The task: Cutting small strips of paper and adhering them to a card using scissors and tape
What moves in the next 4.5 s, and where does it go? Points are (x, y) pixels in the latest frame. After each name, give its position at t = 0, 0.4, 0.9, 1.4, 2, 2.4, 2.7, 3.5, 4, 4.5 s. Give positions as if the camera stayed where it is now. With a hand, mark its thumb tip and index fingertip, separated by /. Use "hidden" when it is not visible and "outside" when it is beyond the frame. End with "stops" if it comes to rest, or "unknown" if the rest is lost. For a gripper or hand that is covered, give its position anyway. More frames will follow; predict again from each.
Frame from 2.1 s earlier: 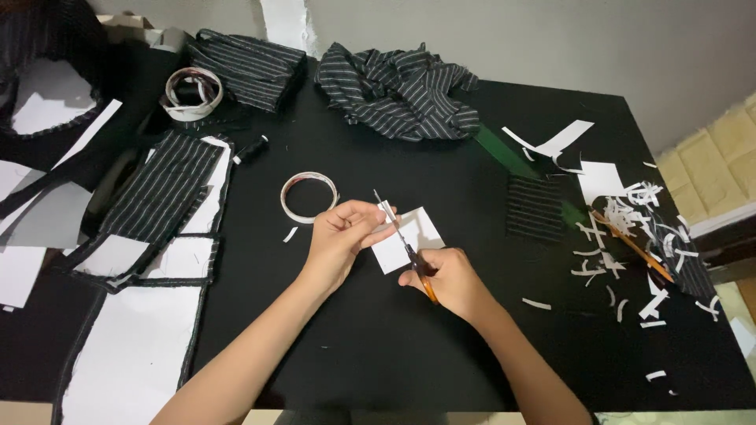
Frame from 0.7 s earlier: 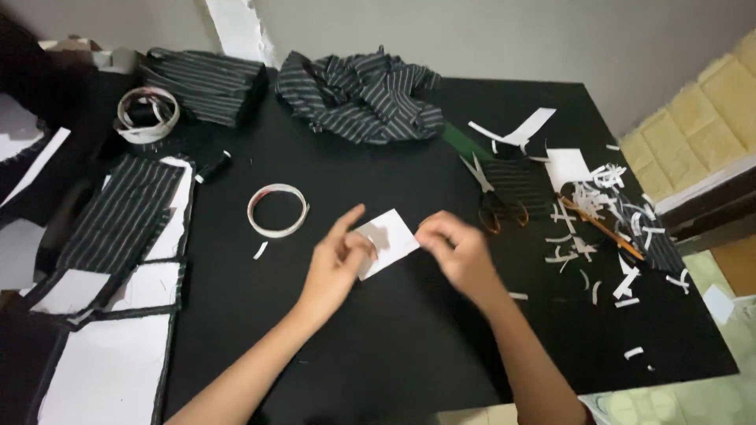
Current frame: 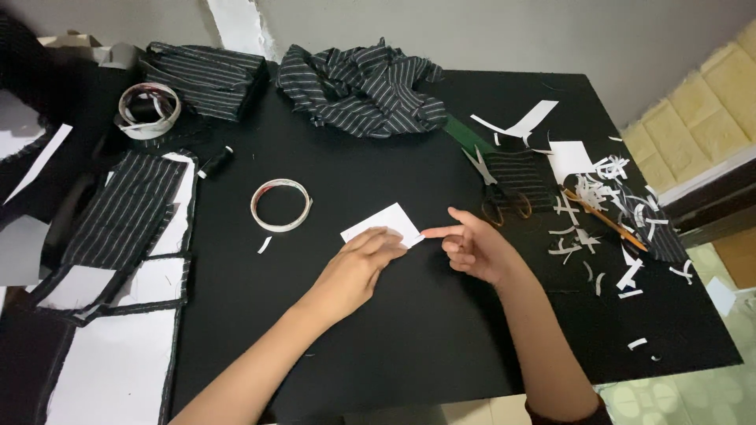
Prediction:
orange-handled scissors: (494, 187) (494, 187) (494, 187) (494, 187) (494, 187) (494, 187) (494, 187) (429, 202) (419, 205) (420, 206)
left hand: (383, 262)/(403, 255) (385, 263)/(405, 255) (383, 267)/(406, 251) (386, 272)/(410, 249) (413, 273)/(416, 245) (421, 276)/(417, 244) (404, 255)/(410, 236) (356, 208)/(363, 195) (359, 207)/(359, 189) (360, 210)/(360, 208)
right hand: (449, 210)/(427, 234) (448, 210)/(426, 234) (448, 209)/(427, 233) (447, 209)/(427, 233) (447, 208)/(426, 232) (494, 188)/(481, 189) (466, 205)/(519, 183) (442, 228)/(447, 209) (438, 241)/(439, 213) (444, 238)/(443, 214)

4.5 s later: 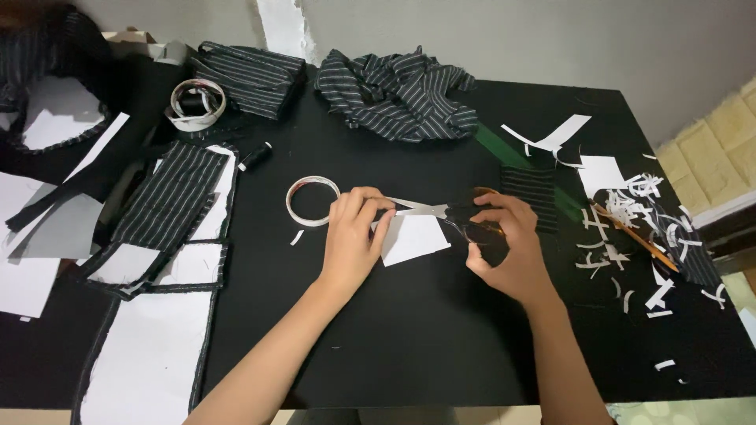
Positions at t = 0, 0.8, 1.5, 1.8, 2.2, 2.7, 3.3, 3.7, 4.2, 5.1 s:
orange-handled scissors: (450, 213) (498, 194) stops
white rectangular card: (413, 237) (413, 237) (416, 233) (406, 231) stops
small white tape strip: (403, 203) (410, 212) (463, 222) (447, 231) (429, 247) (427, 250) (427, 249) (427, 248) (426, 250) hidden
left hand: (390, 213)/(390, 211) (392, 224)/(406, 217) (407, 240)/(424, 222) (414, 251)/(414, 242) (413, 246)/(416, 241) (415, 252)/(416, 241) (416, 254)/(418, 252) (415, 254)/(416, 252) (416, 254)/(421, 252) (407, 253)/(421, 254)
right hand: (471, 246)/(472, 222) (491, 220)/(512, 210) (474, 216)/(468, 222) (470, 201)/(456, 226) (455, 204)/(436, 244) (448, 212)/(431, 249) (449, 208)/(433, 246) (450, 209)/(432, 246) (447, 211)/(431, 248) (470, 202)/(454, 208)

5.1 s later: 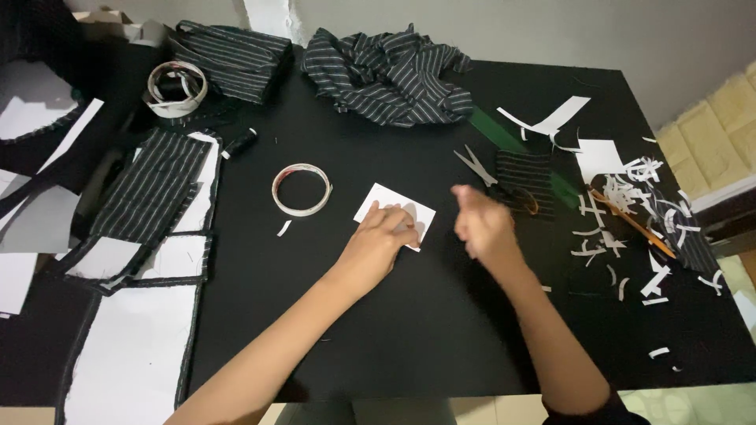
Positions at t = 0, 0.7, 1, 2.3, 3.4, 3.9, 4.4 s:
left hand: (403, 242)/(416, 243) (387, 218)/(404, 206) (386, 209)/(375, 188) unknown
right hand: (467, 189)/(451, 195) (541, 163)/(484, 174) (525, 180)/(473, 193) (441, 177)/(423, 185) (441, 195)/(426, 199) (434, 186)/(421, 192) (402, 225)/(420, 190)

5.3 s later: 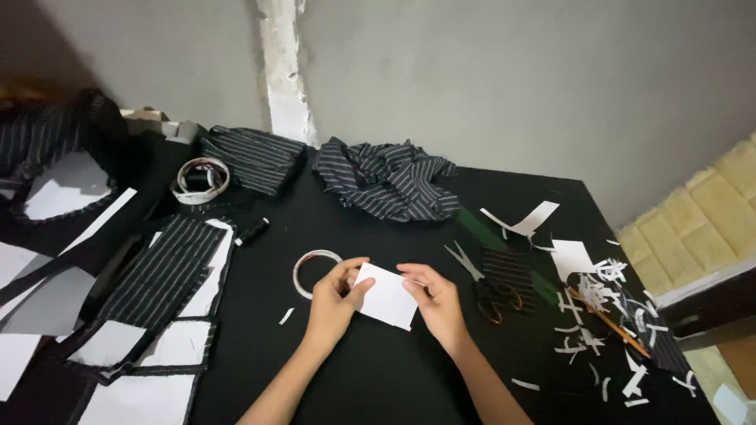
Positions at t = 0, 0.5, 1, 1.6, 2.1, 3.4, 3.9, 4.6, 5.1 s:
white rectangular card: (385, 296) (392, 258) (383, 248) (373, 247) (370, 257) (376, 256) (382, 253) (378, 246) (377, 257)
white tape backing strip: hidden hidden hidden hidden hidden hidden (399, 289) (443, 283) hidden
left hand: (372, 284)/(367, 263) (385, 277)/(386, 275) (383, 283)/(383, 298) (385, 282)/(392, 288) (394, 289)/(392, 293) (390, 293)/(384, 307) (390, 295)/(382, 303) (381, 289)/(384, 293) (387, 287)/(389, 294)
right hand: (405, 285)/(399, 268) (422, 273)/(415, 269) (415, 275)/(420, 259) (432, 269)/(432, 267) (398, 283)/(396, 280) (398, 290)/(395, 292) (408, 290)/(407, 292) (454, 260)/(448, 259) (411, 283)/(404, 292)

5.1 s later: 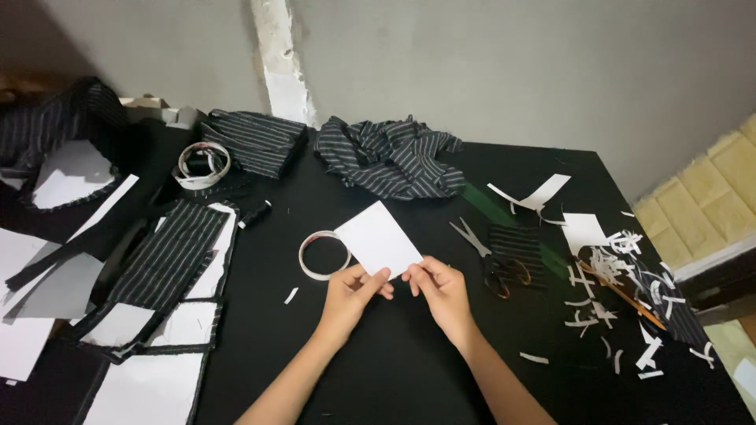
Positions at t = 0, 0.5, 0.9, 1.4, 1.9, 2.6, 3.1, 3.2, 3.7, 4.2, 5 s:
white rectangular card: (378, 241) (408, 290) (405, 294) (407, 289) (411, 295) (411, 296) (410, 277) (411, 277) (412, 284) (411, 244) (386, 246)
white tape backing strip: hidden hidden hidden hidden hidden (405, 275) (477, 239) (470, 244) hidden hidden hidden
left hand: (388, 270)/(391, 277) (352, 247)/(368, 242) (392, 274)/(393, 264) (393, 277)/(403, 272) (400, 285)/(405, 288) (402, 282)/(409, 277) (386, 268)/(386, 257) (384, 266)/(384, 255) (384, 267)/(384, 256) (405, 283)/(407, 279) (403, 276)/(398, 290)
right hand: (413, 265)/(407, 274) (427, 257)/(420, 245) (403, 267)/(401, 261) (400, 274)/(394, 270) (402, 280)/(402, 279) (416, 269)/(412, 270) (495, 231)/(483, 238) (485, 231)/(482, 237) (430, 253)/(420, 249) (434, 253)/(435, 258) (407, 271)/(406, 267)

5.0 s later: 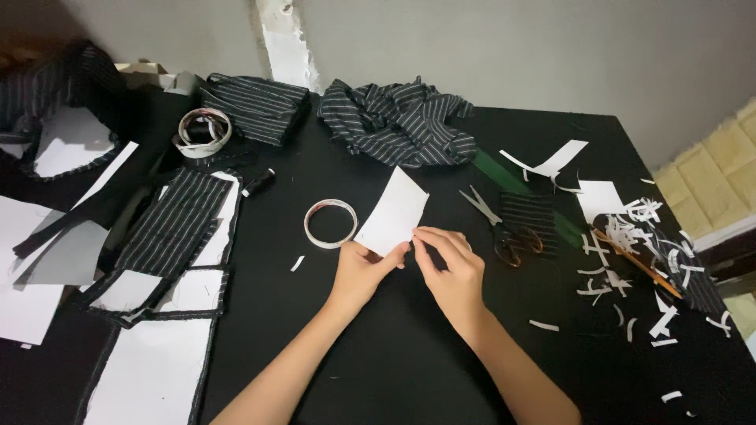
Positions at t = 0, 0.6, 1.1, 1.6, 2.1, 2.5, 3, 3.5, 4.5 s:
white rectangular card: (393, 214) (393, 220) (397, 219) (391, 226) (391, 230) (400, 219) (383, 209) (396, 216) (396, 218)
white tape backing strip: hidden hidden hidden hidden hidden (443, 223) (468, 246) hidden hidden
left hand: (412, 245)/(407, 258) (409, 247)/(404, 260) (407, 245)/(401, 260) (408, 251)/(400, 252) (406, 254)/(399, 257) (406, 246)/(401, 256) (396, 239)/(394, 251) (401, 247)/(397, 261) (402, 245)/(393, 261)
right hand: (415, 239)/(414, 234) (418, 243)/(415, 238) (415, 241)/(415, 238) (418, 244)/(412, 243) (416, 248)/(413, 249) (458, 223)/(456, 222) (480, 206)/(482, 203) (425, 238)/(427, 231) (441, 225)/(438, 230)

